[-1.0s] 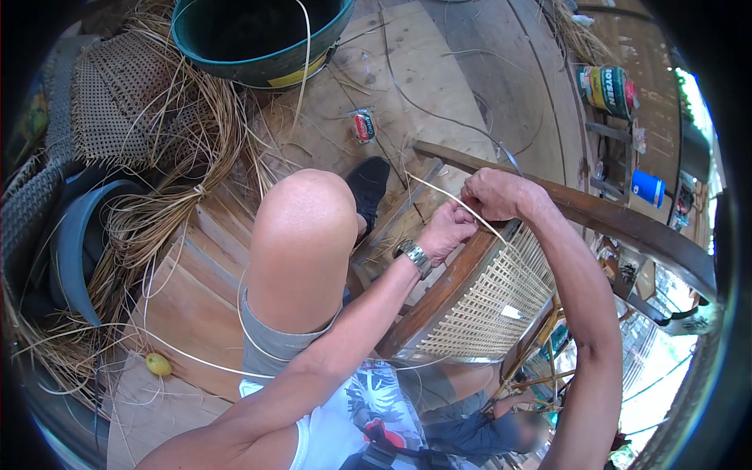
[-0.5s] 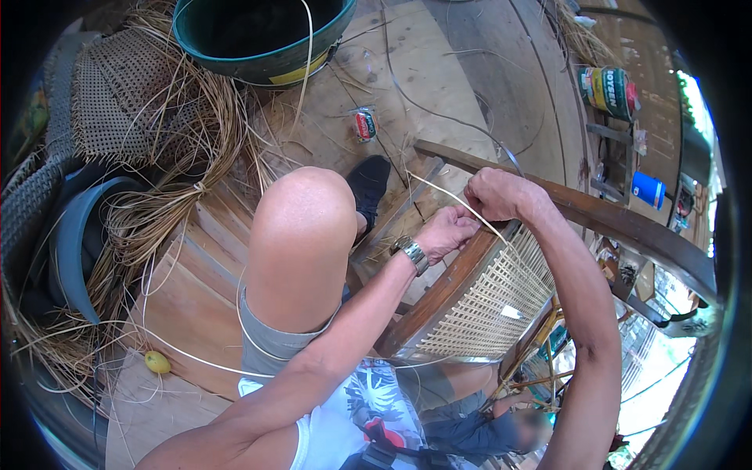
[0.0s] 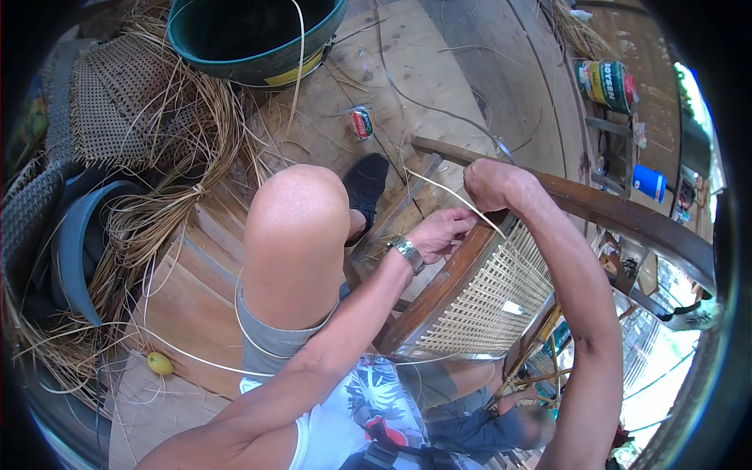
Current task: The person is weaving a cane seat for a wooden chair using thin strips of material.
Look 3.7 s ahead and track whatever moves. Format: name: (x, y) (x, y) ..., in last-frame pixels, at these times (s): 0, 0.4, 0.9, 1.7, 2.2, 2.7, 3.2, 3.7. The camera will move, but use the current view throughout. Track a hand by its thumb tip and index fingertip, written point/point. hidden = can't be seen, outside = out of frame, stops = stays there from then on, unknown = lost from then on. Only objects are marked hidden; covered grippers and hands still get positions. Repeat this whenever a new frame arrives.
long thin pale cane strip: (489, 222) (489, 222) (489, 222) (510, 260) (533, 281) (536, 293) (529, 293) (556, 344)
left hand: (475, 218)/(477, 219) (476, 233)/(480, 227) (475, 234)/(484, 221) (464, 232)/(475, 209) (463, 231)/(473, 209) (458, 230)/(469, 223) (471, 244)/(457, 204) (465, 241)/(456, 202)
right hand: (485, 199)/(482, 199) (481, 192)/(478, 188) (480, 193)/(476, 187) (496, 251)/(511, 233) (532, 238)/(531, 243) (533, 254)/(528, 257) (523, 245)/(509, 250) (557, 313)/(545, 313)

